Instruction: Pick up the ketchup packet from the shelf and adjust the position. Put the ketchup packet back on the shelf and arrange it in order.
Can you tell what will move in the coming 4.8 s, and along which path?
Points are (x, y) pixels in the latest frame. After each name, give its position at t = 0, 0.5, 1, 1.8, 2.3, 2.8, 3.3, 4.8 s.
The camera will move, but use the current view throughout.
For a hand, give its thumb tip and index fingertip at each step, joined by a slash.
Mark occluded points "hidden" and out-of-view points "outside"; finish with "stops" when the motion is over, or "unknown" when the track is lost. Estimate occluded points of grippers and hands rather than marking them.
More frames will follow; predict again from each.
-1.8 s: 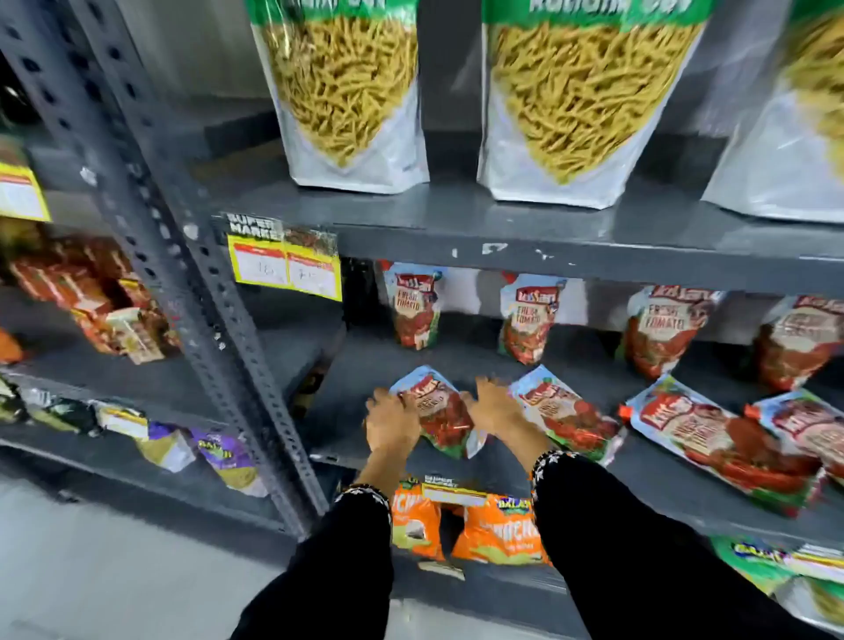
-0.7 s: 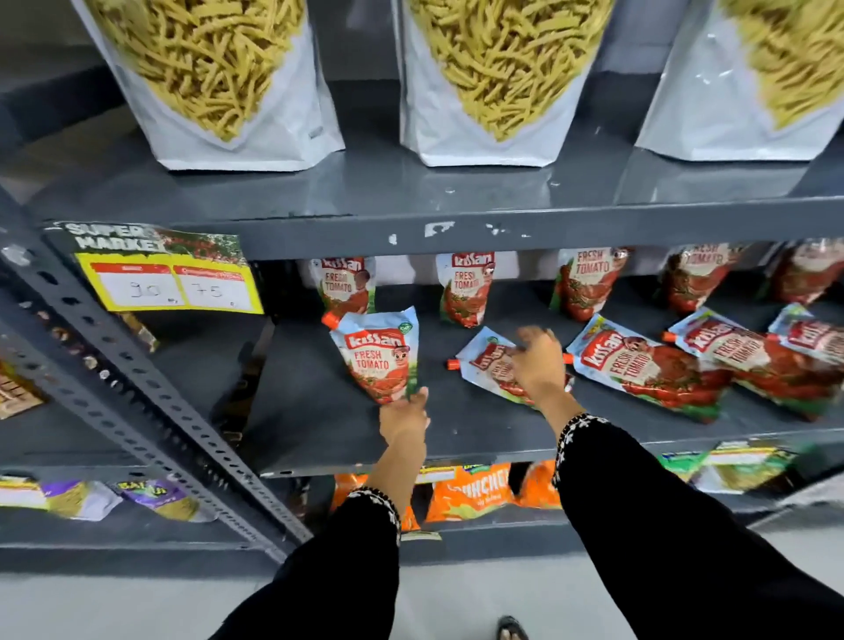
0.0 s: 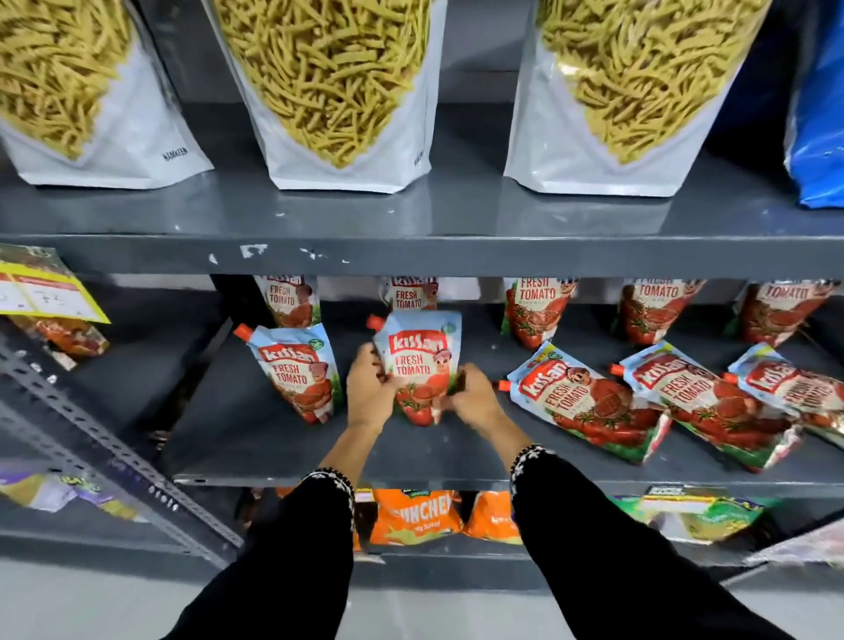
large Kissan ketchup pouch: (584, 402) (590, 402) (576, 401) (576, 366) stops
large Kissan ketchup pouch: (705, 402) (705, 402) (705, 402) (705, 402) (690, 404) (706, 373) (700, 357) (718, 356)
large Kissan ketchup pouch: (795, 392) (795, 392) (795, 392) (795, 392) (795, 392) (795, 392) (809, 401) outside
left hand: (400, 384)/(385, 357) (447, 397)/(431, 408) (549, 396)/(538, 406) (533, 359)/(534, 380) (665, 395)/(643, 400) (710, 380)/(687, 365) (714, 380)/(693, 403) outside/(832, 374)
right hand: (436, 414)/(446, 386) (522, 385)/(522, 362) (620, 398)/(626, 408) (613, 410)/(605, 383) (752, 404)/(757, 412) (770, 424)/(764, 404) (789, 376)/(775, 354) outside

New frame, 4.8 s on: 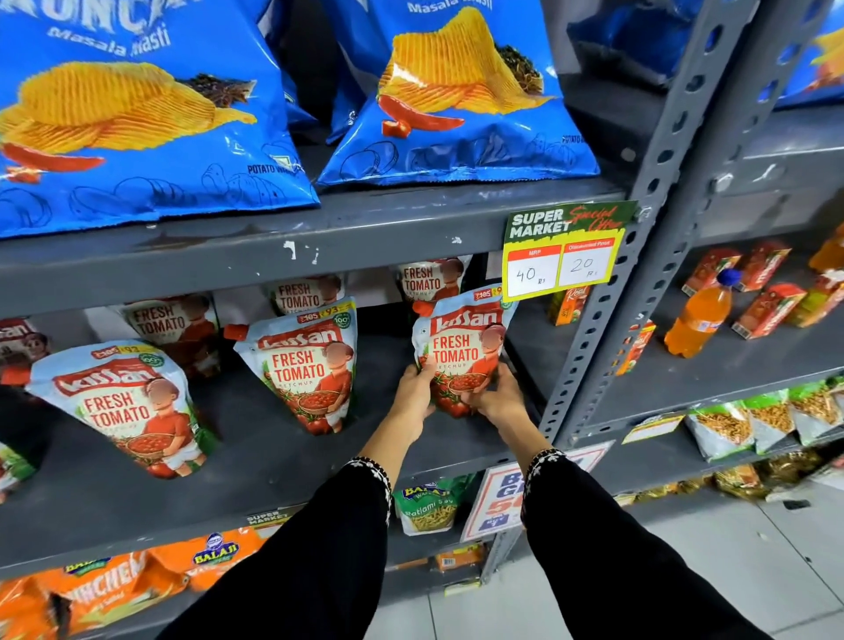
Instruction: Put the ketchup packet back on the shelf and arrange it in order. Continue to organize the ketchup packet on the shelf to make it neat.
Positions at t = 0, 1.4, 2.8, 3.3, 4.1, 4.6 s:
small Kissan ketchup pouch: (11, 468) (11, 468) (11, 468) (11, 468) (11, 468) outside
large Kissan ketchup pouch: (125, 409) (125, 409) (133, 406) (132, 407) (140, 399) (143, 404)
large Kissan ketchup pouch: (306, 367) (318, 363) (343, 376) stops
large Kissan ketchup pouch: (462, 348) (485, 352) stops
left hand: (434, 361)/(433, 362) (275, 371)/(292, 382) (99, 426)/(132, 454) (97, 406)/(146, 417) (10, 440)/(62, 454) outside
right hand: (458, 399)/(477, 371) (322, 374)/(336, 371) (183, 424)/(241, 418) (158, 412)/(181, 408) (132, 438)/(181, 440) outside

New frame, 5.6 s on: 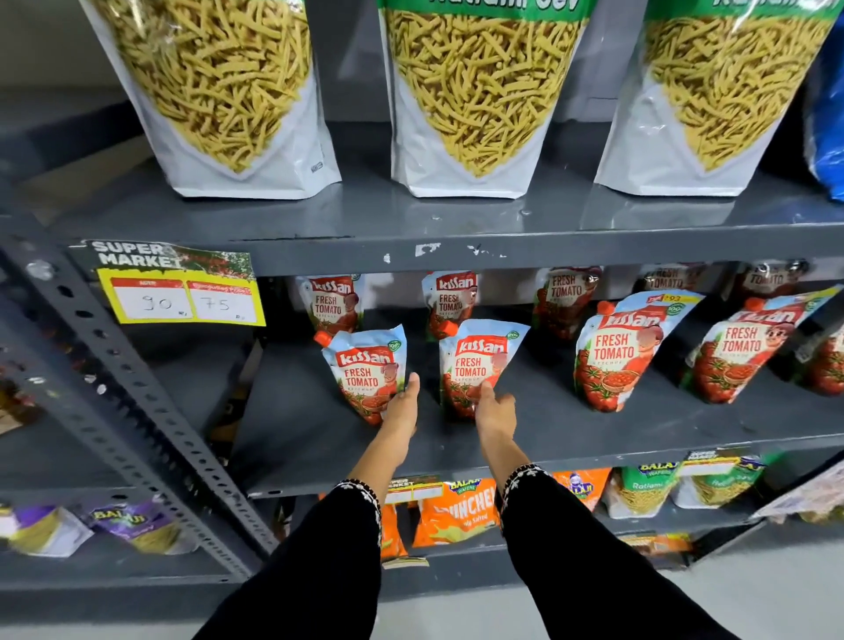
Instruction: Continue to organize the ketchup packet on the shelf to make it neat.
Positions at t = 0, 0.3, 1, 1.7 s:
small Kissan ketchup pouch: (368, 373) (372, 374) (318, 376) (309, 377)
left hand: (416, 370)/(412, 392) (354, 383)/(364, 412) (281, 362)/(317, 373) (271, 361)/(298, 375)
right hand: (487, 382)/(493, 399) (431, 390)/(437, 401) (351, 372)/(347, 371) (344, 375)/(358, 376)

